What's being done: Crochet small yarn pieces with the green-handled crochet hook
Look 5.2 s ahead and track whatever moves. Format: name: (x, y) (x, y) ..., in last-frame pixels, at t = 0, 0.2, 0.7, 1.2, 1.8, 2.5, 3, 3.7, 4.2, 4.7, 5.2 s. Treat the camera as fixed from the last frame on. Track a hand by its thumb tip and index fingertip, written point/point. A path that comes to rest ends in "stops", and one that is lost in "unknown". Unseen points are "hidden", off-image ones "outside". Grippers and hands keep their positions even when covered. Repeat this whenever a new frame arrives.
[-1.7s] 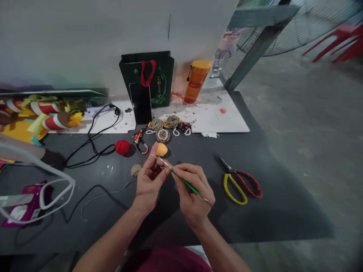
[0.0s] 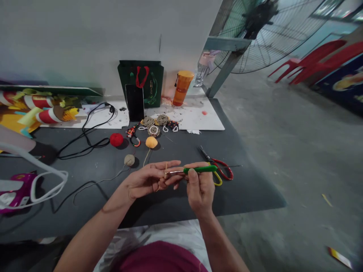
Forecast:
green-handled crochet hook: (198, 169) (195, 164) (185, 154) (173, 151) (167, 145) (169, 150) (171, 149) (169, 151) (165, 160) (176, 148) (171, 149)
small yellow yarn crochet piece: (166, 175) (165, 173) (161, 168) (155, 155) (147, 149) (148, 151) (148, 150) (149, 150) (152, 153) stops
left hand: (167, 176)/(180, 164) (166, 175)/(181, 164) (163, 168)/(178, 162) (156, 154)/(159, 144) (149, 148)/(151, 141) (152, 149)/(151, 141) (151, 150)/(150, 138) (152, 149)/(151, 140) (153, 150)/(153, 140) (151, 150)/(155, 143) (154, 152)/(157, 142)
right hand: (190, 169)/(186, 169) (189, 164)/(184, 167) (179, 154)/(176, 159) (164, 151)/(162, 153) (158, 145)/(158, 147) (158, 149)/(158, 150) (161, 148)/(161, 149) (158, 149)/(158, 150) (155, 154)/(153, 154) (168, 146)/(167, 149) (163, 147)/(163, 150)

